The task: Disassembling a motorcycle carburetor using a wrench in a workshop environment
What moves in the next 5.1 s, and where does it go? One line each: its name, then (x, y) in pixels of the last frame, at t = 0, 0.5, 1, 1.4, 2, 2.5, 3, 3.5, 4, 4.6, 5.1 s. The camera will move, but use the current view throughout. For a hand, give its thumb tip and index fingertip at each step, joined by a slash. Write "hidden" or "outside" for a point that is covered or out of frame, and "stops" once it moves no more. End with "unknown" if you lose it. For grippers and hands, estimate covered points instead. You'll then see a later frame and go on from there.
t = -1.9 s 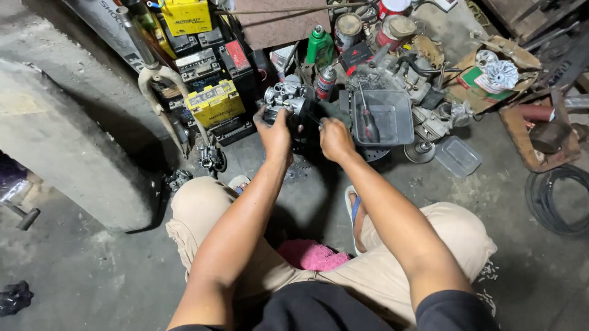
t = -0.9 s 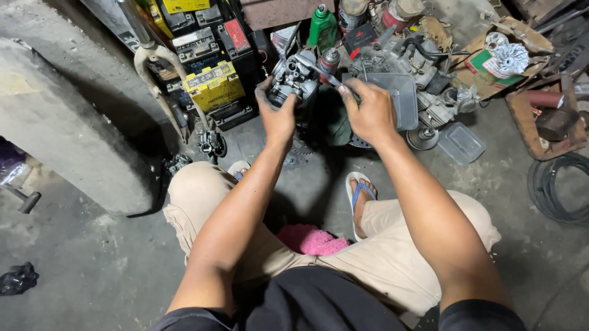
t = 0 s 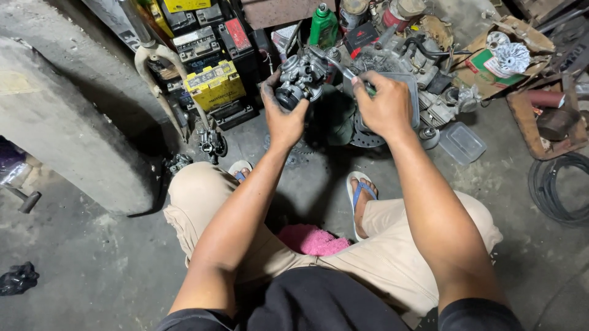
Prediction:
green-handled cleaning brush: (346, 72) (341, 80) (347, 76) (343, 76) (336, 77) (332, 80) (343, 77) (337, 88) (330, 92) (333, 79) (361, 71)
left hand: (305, 102)/(279, 73) (302, 100)/(279, 75) (303, 101)/(278, 75) (304, 103)/(280, 75) (308, 104)/(283, 74) (317, 110)/(288, 71) (317, 109)/(299, 74) (319, 111)/(301, 73) (316, 108)/(299, 73) (313, 106)/(293, 73) (317, 115)/(298, 82)
right hand: (359, 86)/(358, 84) (355, 91)/(352, 91) (360, 90)/(358, 91) (358, 89)/(356, 89) (351, 90)/(354, 87) (344, 94)/(349, 90) (356, 90)/(363, 87) (351, 99)/(360, 98) (339, 105)/(350, 107) (342, 88)/(354, 90) (378, 80)/(379, 72)

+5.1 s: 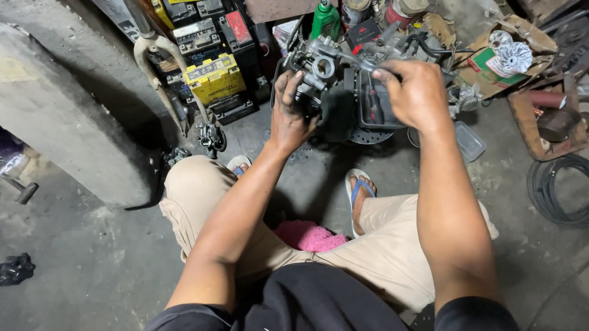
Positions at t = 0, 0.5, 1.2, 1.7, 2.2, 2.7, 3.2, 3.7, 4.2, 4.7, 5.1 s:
silver motorcycle carburetor: (314, 69) (318, 72) (307, 72) (297, 67) (295, 64) (293, 58) stops
green-handled cleaning brush: (364, 64) (360, 64) (369, 65) (345, 66) (343, 70) (340, 70) (341, 73) (343, 72) stops
left hand: (318, 110)/(300, 75) (319, 110)/(303, 75) (314, 105)/(273, 63) (295, 84)/(278, 70) (296, 82)/(278, 67) (298, 76)/(273, 65) (295, 72)/(274, 62) (296, 74)/(275, 64) stops
right hand: (381, 74)/(382, 66) (377, 75)/(377, 68) (386, 74)/(386, 68) (359, 78)/(359, 75) (357, 83)/(363, 78) (353, 84)/(359, 77) (355, 87)/(362, 76) (357, 84)/(362, 77) (357, 84)/(362, 79) stops

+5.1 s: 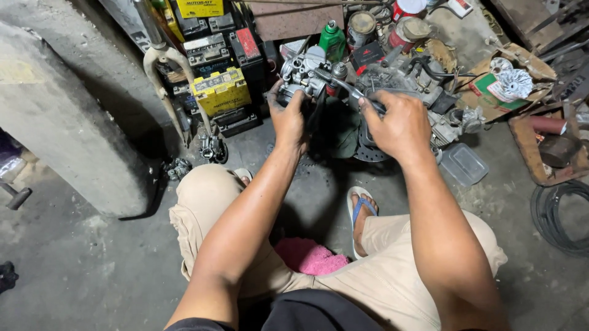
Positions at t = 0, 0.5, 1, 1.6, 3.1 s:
green-handled cleaning brush: (355, 93) (358, 88) (362, 85) (354, 89) (342, 102)
right hand: (366, 106)/(369, 102) (369, 101)/(374, 97) (374, 95)/(384, 89) (366, 100)/(376, 93) (354, 113)/(360, 104)

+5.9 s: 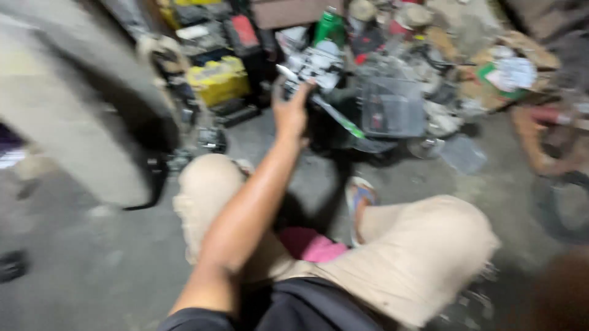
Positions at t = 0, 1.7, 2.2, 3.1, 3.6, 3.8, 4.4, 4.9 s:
silver motorcycle carburetor: (313, 70) (295, 85) (309, 81) (315, 64) (311, 69) (311, 68) (318, 57) (304, 47)
green-handled cleaning brush: (331, 110) (314, 120) (320, 122) (328, 100) (326, 104) (325, 102) (375, 58) (327, 114)
left hand: (309, 78)/(287, 73) (293, 92)/(273, 88) (304, 94)/(284, 87) (310, 78)/(290, 73) (310, 77)/(290, 73) (311, 77)/(290, 72) (314, 54)/(292, 54) (297, 47)/(280, 54)

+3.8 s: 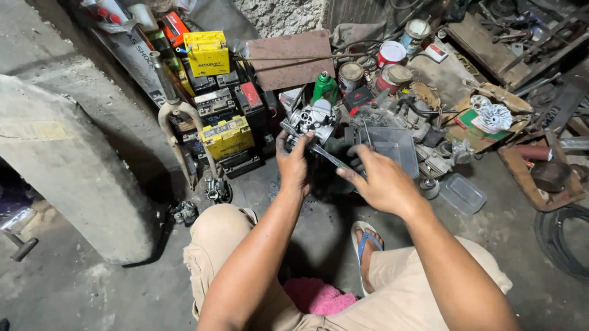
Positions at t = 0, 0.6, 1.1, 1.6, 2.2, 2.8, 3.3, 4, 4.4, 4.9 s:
silver motorcycle carburetor: (310, 124) (315, 116) (303, 107) (303, 109) (297, 103) (304, 105) (306, 106) (307, 102) (314, 104) (314, 104)
green-handled cleaning brush: (324, 154) (366, 114) (327, 162) (318, 162) (377, 109) (355, 105) (357, 108) (364, 109) (368, 109) (371, 109)
left hand: (310, 132)/(291, 128) (312, 114)/(293, 113) (297, 108)/(282, 113) (299, 110)/(283, 114) (295, 109)/(276, 107) (304, 115)/(285, 102) (304, 120)/(285, 100) (315, 120)/(291, 93) (321, 127)/(302, 96) (319, 129)/(301, 99)
right hand: (348, 171)/(354, 154) (374, 133)/(371, 132) (334, 172)/(336, 166) (329, 173)/(329, 169) (383, 124)/(383, 118) (366, 120)/(364, 115) (367, 121)/(365, 118) (375, 121)/(373, 118) (380, 120)/(376, 119) (381, 121)/(381, 120)

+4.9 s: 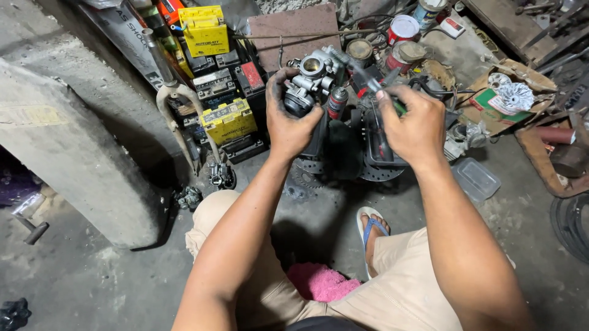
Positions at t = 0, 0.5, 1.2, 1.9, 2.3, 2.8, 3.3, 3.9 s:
silver motorcycle carburetor: (311, 80) (326, 85) (328, 89) (320, 98) (318, 93) (316, 91) (316, 90) (317, 95)
green-handled cleaning brush: (373, 84) (376, 81) (378, 89) (370, 102) (374, 95) (374, 94) (379, 88) (390, 82)
left hand: (317, 108)/(297, 75) (330, 114)/(320, 80) (328, 118)/(319, 84) (307, 102)/(296, 96) (295, 89)/(301, 96) (290, 87)/(301, 96) (285, 87)/(300, 96) (289, 90)/(298, 96)
right hand: (384, 97)/(384, 96) (385, 98)/(386, 95) (389, 107)/(388, 102) (382, 117)/(378, 110) (389, 109)/(385, 104) (385, 106)/(383, 103) (388, 100)/(384, 100) (400, 96)/(400, 94)

